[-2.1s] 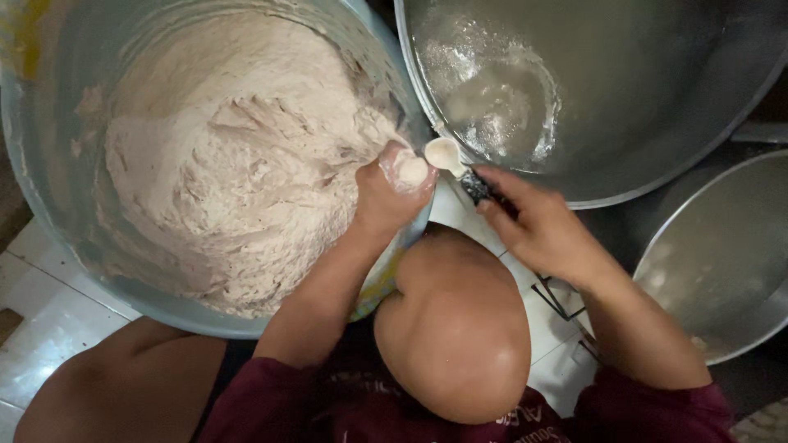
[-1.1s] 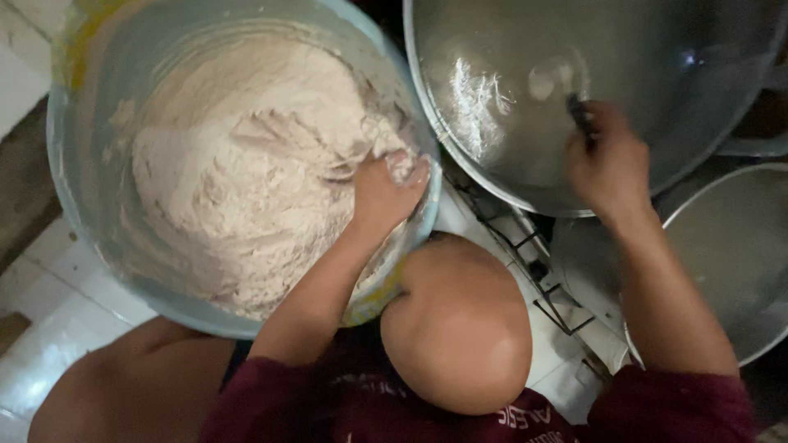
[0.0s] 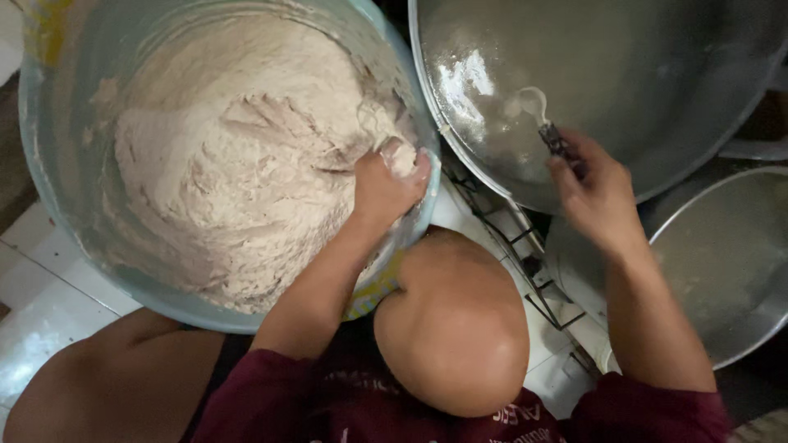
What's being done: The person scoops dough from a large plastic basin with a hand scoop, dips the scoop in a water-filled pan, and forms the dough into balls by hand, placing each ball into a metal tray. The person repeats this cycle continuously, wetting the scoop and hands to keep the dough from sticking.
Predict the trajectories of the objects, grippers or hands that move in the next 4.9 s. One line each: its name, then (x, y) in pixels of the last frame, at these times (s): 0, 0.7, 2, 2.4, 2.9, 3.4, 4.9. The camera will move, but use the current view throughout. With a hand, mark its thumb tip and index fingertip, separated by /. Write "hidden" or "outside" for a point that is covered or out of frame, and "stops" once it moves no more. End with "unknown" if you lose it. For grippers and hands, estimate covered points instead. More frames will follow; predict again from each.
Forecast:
small white scoop with dark handle: (547, 129) (499, 163) (523, 61) (533, 43) (470, 145) (486, 119) (470, 148)
mass of pale sticky dough: (256, 160) (258, 161) (279, 161) (269, 161) (259, 160) stops
left hand: (424, 152)/(408, 155) (424, 160)/(406, 146) (263, 205)/(246, 209) (399, 147)/(374, 137) (430, 137)/(411, 136) (419, 137)/(392, 131) (430, 144)/(414, 139)
right hand: (548, 164)/(548, 138) (517, 195)/(514, 165) (524, 91)/(515, 76) (531, 69)/(549, 37) (505, 175)/(493, 156) (505, 155)/(498, 123) (505, 178)/(497, 146)

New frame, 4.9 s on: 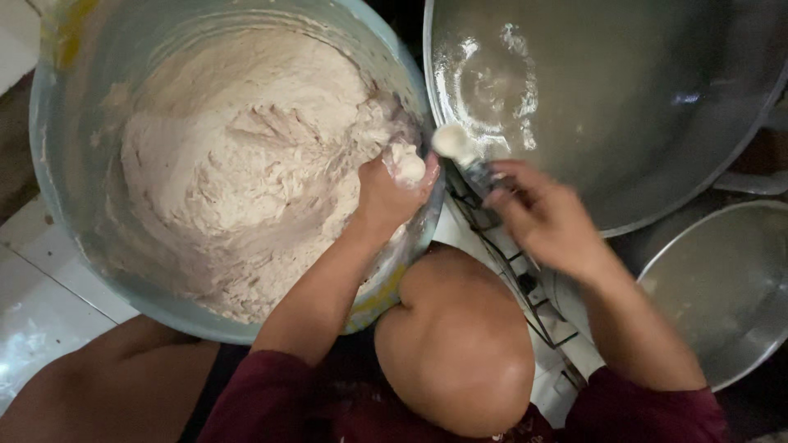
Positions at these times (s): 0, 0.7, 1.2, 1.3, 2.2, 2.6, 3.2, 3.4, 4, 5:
small white scoop with dark handle: (472, 166) (493, 81) (483, 134) (457, 158) (478, 137) (445, 175) (486, 143) (448, 183) (547, 100) (550, 126)
left hand: (432, 160)/(417, 154) (420, 152)/(405, 151) (431, 149)/(421, 147) (431, 152)/(421, 144) (429, 149)/(415, 152) (429, 160)/(411, 156) (428, 158)/(416, 154) (431, 169)/(420, 159) (348, 119)/(323, 115) (406, 121)/(385, 131)
right hand: (504, 197)/(497, 165) (499, 109)/(499, 82) (509, 168)/(502, 146) (489, 192)/(484, 164) (502, 170)/(501, 138) (472, 202)/(464, 172) (507, 179)/(505, 141) (470, 212)/(462, 176) (557, 138)/(558, 100) (558, 159)/(564, 126)

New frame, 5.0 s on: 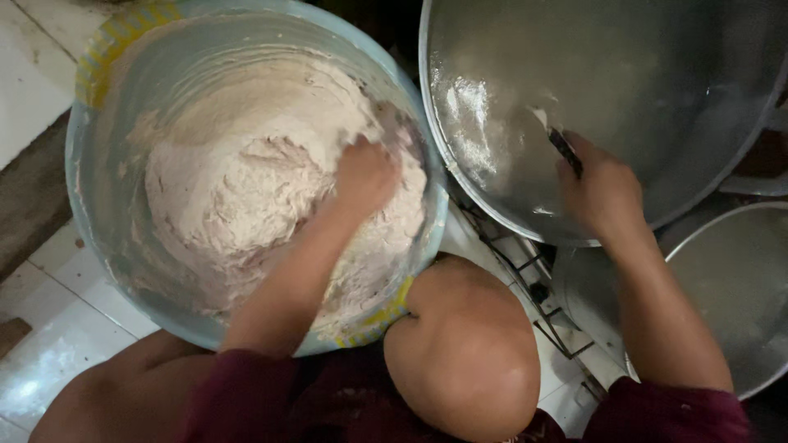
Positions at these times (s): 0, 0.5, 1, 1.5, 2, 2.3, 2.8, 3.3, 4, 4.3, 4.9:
small white scoop with dark handle: (554, 135) (460, 198) (520, 170) (456, 204) (585, 136) (599, 147) (550, 140) (456, 196) (518, 163) (458, 201) (539, 162)
left hand: (411, 137)/(391, 147) (440, 191)/(426, 185) (426, 178)/(413, 174) (440, 193)/(429, 184) (356, 250)/(335, 192) (359, 300)/(318, 276) (417, 155)/(390, 146) (434, 188)/(417, 178) (424, 175)/(411, 174) (434, 187)/(422, 182) (418, 179)/(413, 163)
right hand: (564, 167)/(568, 135) (480, 229)/(474, 192) (529, 208)/(532, 168) (476, 236)/(472, 201) (585, 172)/(596, 153) (577, 185)/(604, 146) (553, 171)/(563, 136) (479, 228)/(472, 193) (527, 196)/(530, 165) (477, 232)/(473, 194) (549, 194)/(555, 153)

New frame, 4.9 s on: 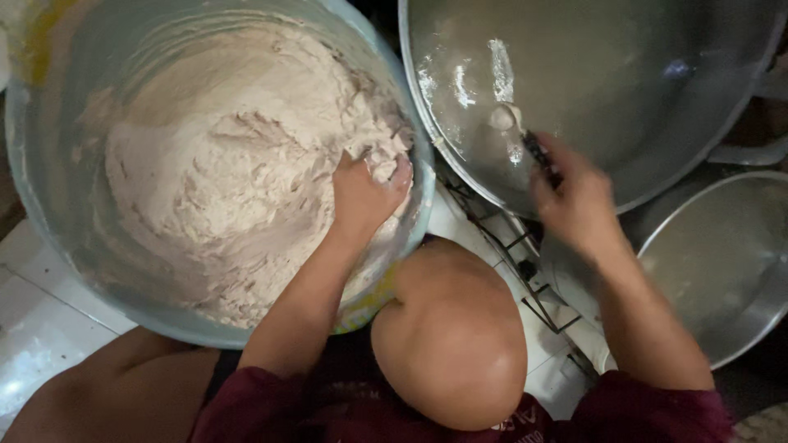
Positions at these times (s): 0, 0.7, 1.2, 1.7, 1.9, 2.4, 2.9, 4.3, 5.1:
small white scoop with dark handle: (526, 138) (524, 150) (577, 125) (574, 133) (593, 147) (621, 87) (532, 89) (497, 120) (501, 131)
mass of pale sticky dough: (249, 172) (262, 170) (266, 170) (259, 172) (259, 169) (259, 167) (263, 170) (250, 172) (251, 172)
left hand: (403, 158)/(397, 142) (375, 155)/(358, 161) (373, 21)/(366, 50) (362, 175)/(379, 178) (404, 229)/(431, 221) (384, 240)/(371, 196) (406, 156)/(364, 107) (411, 150)/(400, 155) (408, 158)/(392, 151)
right hand: (536, 170)/(542, 128) (535, 183)/(539, 148) (581, 162)/(590, 130) (585, 167)/(594, 136) (600, 180)/(610, 147) (618, 114)/(627, 90) (529, 130)/(545, 91) (507, 158)/(504, 132) (509, 167)/(512, 131)

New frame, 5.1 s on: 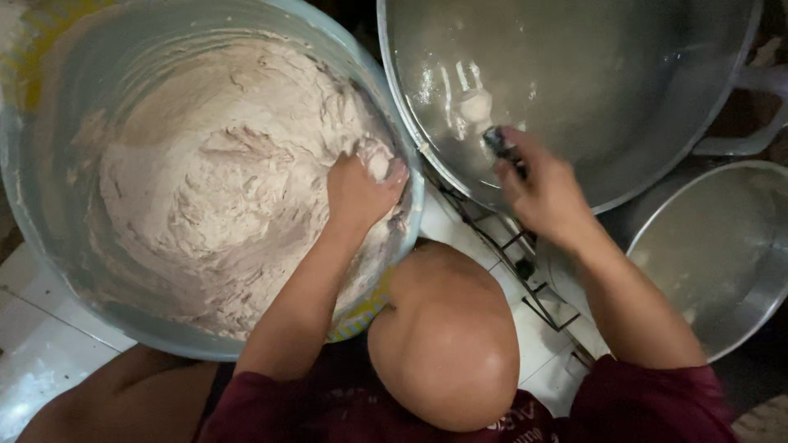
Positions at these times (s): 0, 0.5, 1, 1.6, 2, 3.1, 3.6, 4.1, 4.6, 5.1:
small white scoop with dark handle: (491, 133) (445, 181) (451, 176) (541, 108) (260, 314) (432, 193) (503, 165) (441, 197) (503, 154) (499, 164)
mass of pale sticky dough: (246, 185) (241, 186) (244, 183) (246, 183) (238, 166) (244, 182) stops
left hand: (401, 164)/(385, 157) (417, 173)/(401, 164) (396, 185)/(371, 168) (406, 176)/(380, 160) (371, 145)/(324, 125) (412, 181)/(403, 173) (400, 168)/(391, 161) (423, 191)/(413, 183) (386, 178)/(362, 162) (415, 173)/(397, 172)
right hand: (501, 168)/(503, 132) (473, 209)/(468, 177) (482, 200)/(465, 175) (547, 144)/(561, 113) (355, 388)/(332, 303) (459, 226)/(450, 191) (520, 196)/(521, 163) (460, 229)/(453, 198) (515, 185)/(510, 160) (516, 194)/(512, 173)

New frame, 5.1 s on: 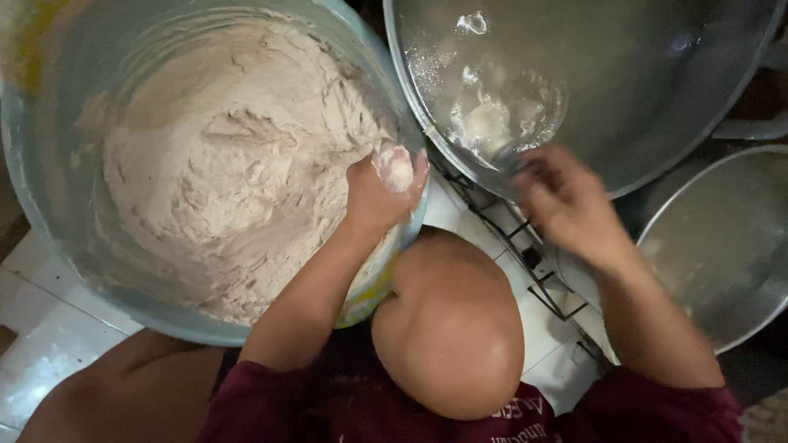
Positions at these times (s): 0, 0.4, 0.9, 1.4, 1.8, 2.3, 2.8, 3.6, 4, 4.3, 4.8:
small white scoop with dark handle: (507, 150) (449, 186) (528, 146) (451, 182) (512, 81) (544, 71) (452, 170) (446, 177) (545, 118) (600, 94) (584, 61)
mass of pale sticky dough: (246, 170) (248, 171) (246, 172) (248, 171) (249, 170) (249, 171) (251, 170) (247, 171) (262, 169) (264, 168) (267, 174)
left hand: (421, 160)/(403, 159) (425, 169)/(417, 164) (415, 158)/(403, 166) (429, 169)/(410, 160) (402, 162)/(378, 142) (419, 145)/(405, 149) (423, 154)/(413, 146) (430, 166)/(417, 164) (267, 84)/(247, 97) (356, 28)/(333, 26) (237, 119)/(213, 123)
right hand: (524, 182)/(521, 160) (474, 214)/(466, 186) (534, 185)/(538, 154) (479, 208)/(465, 176) (517, 119)/(522, 84) (544, 119)/(543, 96) (481, 193)/(469, 169) (469, 207)/(462, 172) (546, 144)/(545, 118) (593, 123)/(604, 89) (590, 91)/(605, 39)

